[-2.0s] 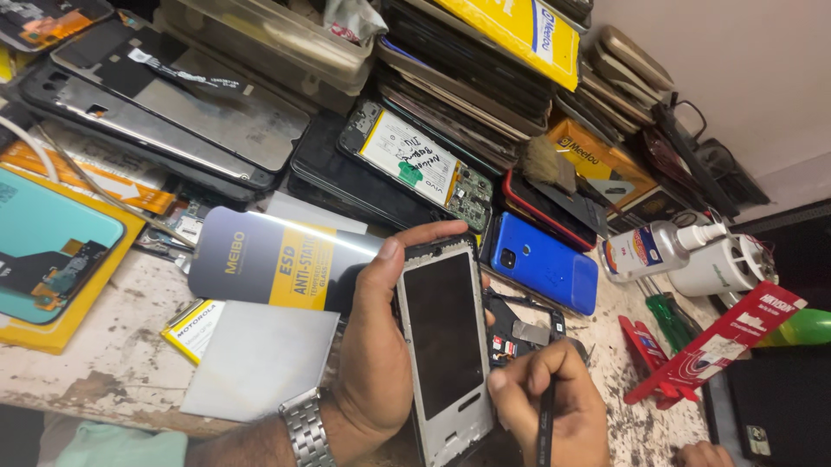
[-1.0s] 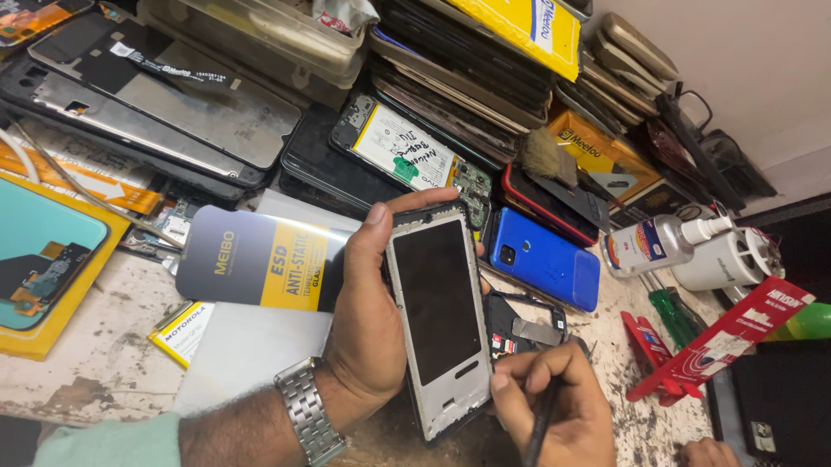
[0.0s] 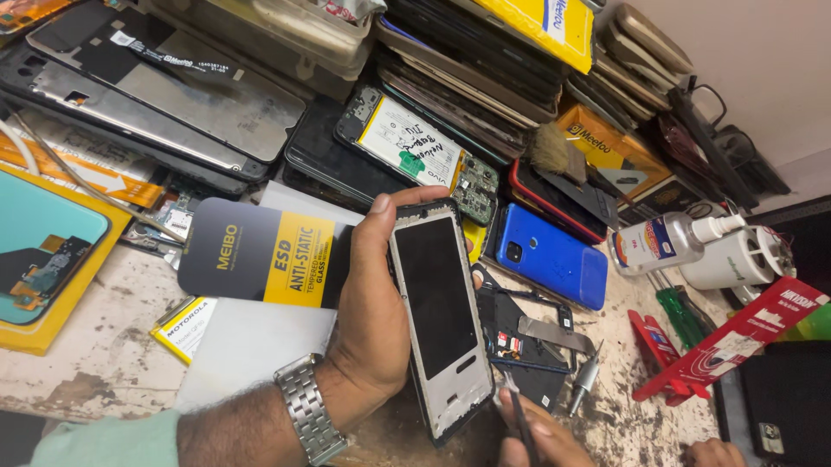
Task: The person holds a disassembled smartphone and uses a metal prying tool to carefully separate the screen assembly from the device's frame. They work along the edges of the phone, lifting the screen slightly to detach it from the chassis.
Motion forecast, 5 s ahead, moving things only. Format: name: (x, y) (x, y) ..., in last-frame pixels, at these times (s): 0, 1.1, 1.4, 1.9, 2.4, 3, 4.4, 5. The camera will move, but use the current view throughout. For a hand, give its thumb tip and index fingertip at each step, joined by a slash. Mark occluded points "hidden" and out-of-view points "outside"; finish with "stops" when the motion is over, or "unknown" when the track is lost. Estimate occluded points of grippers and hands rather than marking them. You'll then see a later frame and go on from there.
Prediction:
disassembled phone frame: (441, 319) (444, 308) (432, 300) (452, 315) (450, 358) (481, 438) outside (461, 436)
black metal tweezers (prying tool): (523, 425) (493, 379) (490, 399) (499, 410) (502, 436) outside (554, 425) (542, 445)
left hand: (375, 201)/(447, 197) (391, 196)/(462, 194) (378, 187)/(450, 189) (398, 201)/(468, 202) (400, 254)/(482, 241) (428, 331)/(518, 299) outside/(552, 366) outside/(518, 322)
right hand: (521, 427)/(504, 401) (492, 397)/(510, 392) (499, 405)/(497, 383) (505, 412)/(511, 397) (524, 457)/(519, 443) outside (508, 424)/(505, 430) (506, 424)/(504, 426)

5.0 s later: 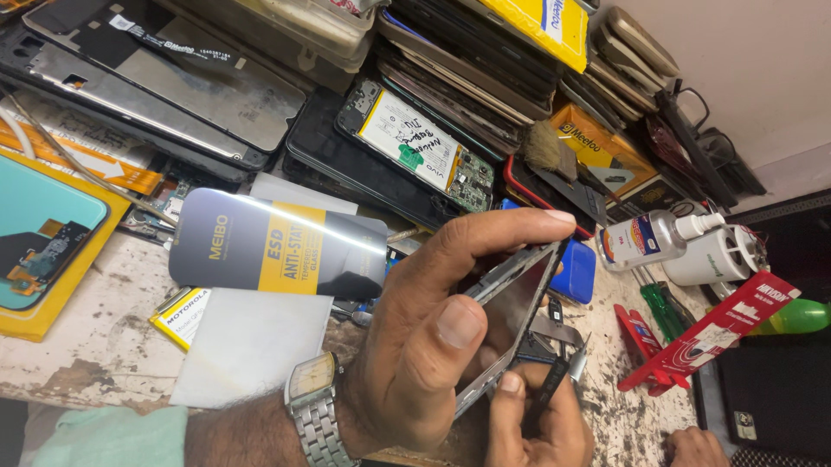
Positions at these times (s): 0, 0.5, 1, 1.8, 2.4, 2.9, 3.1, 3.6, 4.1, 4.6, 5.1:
disassembled phone frame: (509, 314) (482, 290) (480, 253) (469, 234) (461, 238) (452, 215) (455, 224) (458, 237) (454, 245) (457, 248) (468, 232)
black metal tweezers (prying tool): (547, 392) (595, 425) (537, 340) (567, 370) (532, 324) (520, 314) (555, 325) (509, 354) (486, 338) (551, 377) (544, 320)
left hand: (470, 313)/(548, 236) (442, 232)/(510, 189) (440, 182)/(503, 160) (436, 169)/(492, 143) (424, 170)/(490, 151) (417, 151)/(487, 139) (412, 148)/(485, 131) (417, 157)/(484, 138) (419, 163)/(484, 148) (413, 161)/(479, 145) (422, 161)/(490, 143)
right hand: (513, 374)/(511, 377) (529, 392)/(536, 397) (506, 340)/(498, 349) (513, 371)/(509, 383) (486, 342)/(492, 341) (492, 329)/(490, 328) (512, 331)/(513, 330) (496, 327)/(505, 317) (489, 331)/(498, 325) (522, 352)/(527, 359) (508, 334)/(501, 337)

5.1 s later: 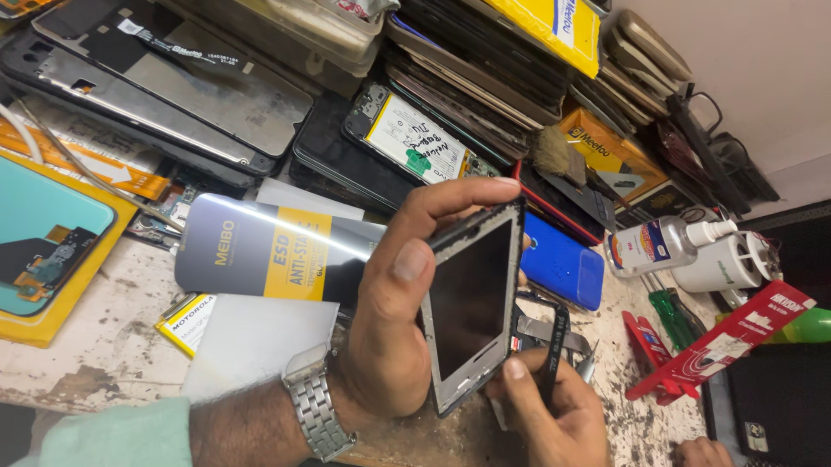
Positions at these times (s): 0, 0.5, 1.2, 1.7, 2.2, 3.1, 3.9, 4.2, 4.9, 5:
disassembled phone frame: (471, 302) (406, 262) (440, 321) (441, 314) (448, 337) (462, 293) (460, 275) (462, 277) (473, 307) (477, 310)
black metal tweezers (prying tool): (552, 355) (513, 331) (540, 370) (532, 370) (613, 448) (555, 345) (547, 299) (550, 291) (587, 301) (591, 295)
left hand: (419, 229)/(497, 193) (340, 240)/(451, 186) (389, 243)/(465, 203) (382, 233)/(465, 197) (372, 206)/(457, 194) (403, 161)/(478, 167) (411, 147)/(485, 153) (414, 150)/(487, 157) (428, 166)/(508, 183) (430, 168)/(515, 187)
right hand: (513, 370)/(505, 371) (472, 344)/(466, 348) (493, 385)/(501, 361) (486, 381)/(491, 361) (726, 441)/(624, 396) (514, 303)/(532, 304) (501, 246)/(517, 239) (504, 232)/(522, 222) (527, 250)/(545, 243) (535, 254)/(555, 246)

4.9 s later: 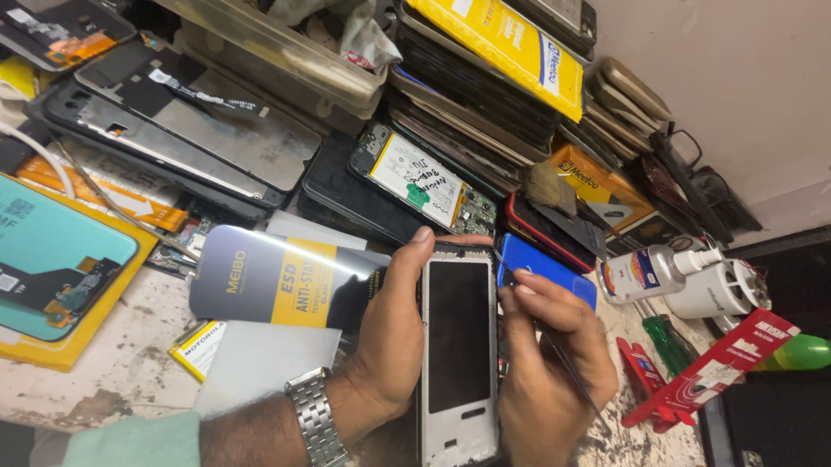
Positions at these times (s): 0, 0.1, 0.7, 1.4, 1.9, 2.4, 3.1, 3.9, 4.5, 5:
disassembled phone frame: (460, 355) (463, 358) (456, 348) (464, 364) (469, 374) (468, 379) (470, 380) (479, 408) (473, 422) (468, 416)
black metal tweezers (prying tool): (558, 350) (562, 345) (543, 286) (603, 361) (585, 366) (601, 372) (564, 366) (592, 394) (593, 359) (572, 376)
left hand: (420, 232)/(490, 245) (422, 234)/(496, 249) (451, 247)/(501, 266) (460, 250)/(511, 279) (451, 248)/(520, 285) (456, 263)/(518, 294) (463, 267)/(525, 294) (484, 285)/(545, 320) (489, 301)/(543, 363) (486, 292)/(544, 341)
right hand: (507, 303)/(523, 298) (515, 306)/(532, 300) (519, 275)/(530, 268) (562, 309)/(586, 307) (612, 370)/(595, 334) (567, 325)/(570, 316) (513, 321)/(523, 307) (521, 351)/(531, 338) (513, 332)/(526, 308) (500, 368)/(533, 359)

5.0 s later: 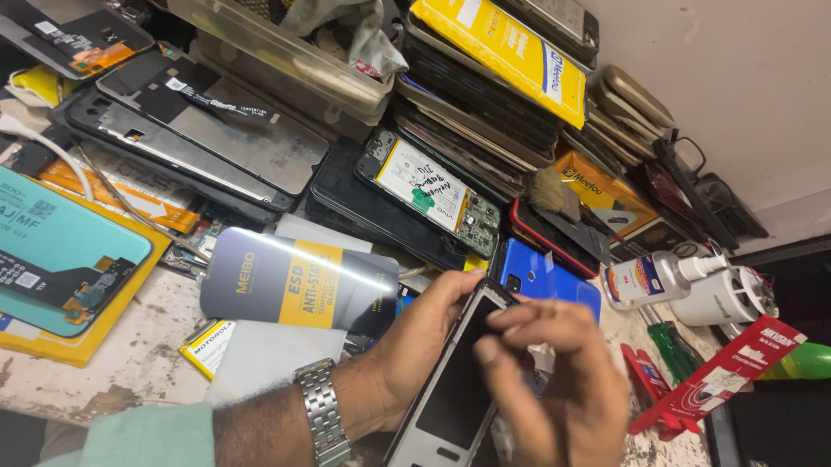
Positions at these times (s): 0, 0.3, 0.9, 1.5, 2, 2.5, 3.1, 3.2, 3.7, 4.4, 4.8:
disassembled phone frame: (457, 387) (455, 375) (455, 374) outside outside (468, 395) (485, 398) (496, 419) (509, 408) (502, 399) (498, 406)
black metal tweezers (prying tool): (551, 344) (500, 365) (546, 356) (687, 464) outside (652, 450) (659, 459) outside outside (653, 452) (638, 447)
left hand: (475, 273)/(529, 318) (461, 262)/(518, 299) (452, 258)/(517, 298) (560, 321)/(617, 432) outside (490, 462)/(512, 333) outside/(538, 356) outside/(553, 367) outside/(559, 359) (520, 466)/(546, 379) outside/(548, 394)
right hand: (486, 339)/(515, 328) (452, 342)/(474, 346) (491, 377)/(521, 394) (601, 403)/(647, 399) (640, 459)/(686, 466) (574, 401)/(601, 400) (568, 392)/(608, 409) (565, 375)/(604, 403) (577, 380)/(610, 404) (564, 385)/(602, 403) (562, 397)/(596, 393)

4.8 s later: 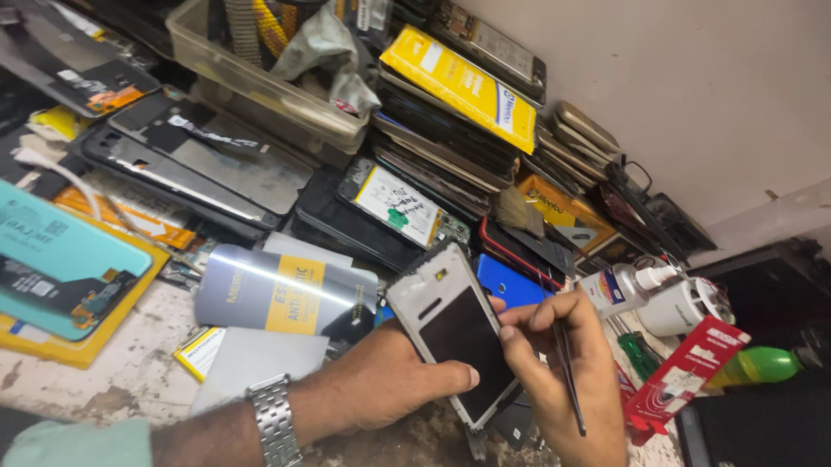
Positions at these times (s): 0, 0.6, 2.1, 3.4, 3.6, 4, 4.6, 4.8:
disassembled phone frame: (457, 335) (457, 370) (440, 367) (429, 385) (430, 383) (424, 378) (428, 385) (425, 385)
black metal tweezers (prying tool): (567, 366) (550, 377) (551, 372) (542, 347) (536, 346) (540, 335) (567, 341) (542, 344)
left hand: (470, 382)/(497, 327) (457, 419)/(469, 377) (448, 410)/(481, 337) (383, 312)/(473, 366) (390, 313)/(473, 372) (389, 306)/(469, 367) (397, 311)/(475, 383) (399, 312)/(471, 383)
right hand: (510, 335)/(536, 330) (490, 316)/(518, 336) (512, 311)/(530, 321) (487, 307)/(514, 300) (489, 294)/(514, 300) (487, 294)/(514, 294) (499, 313)/(525, 300) (490, 313)/(514, 310)

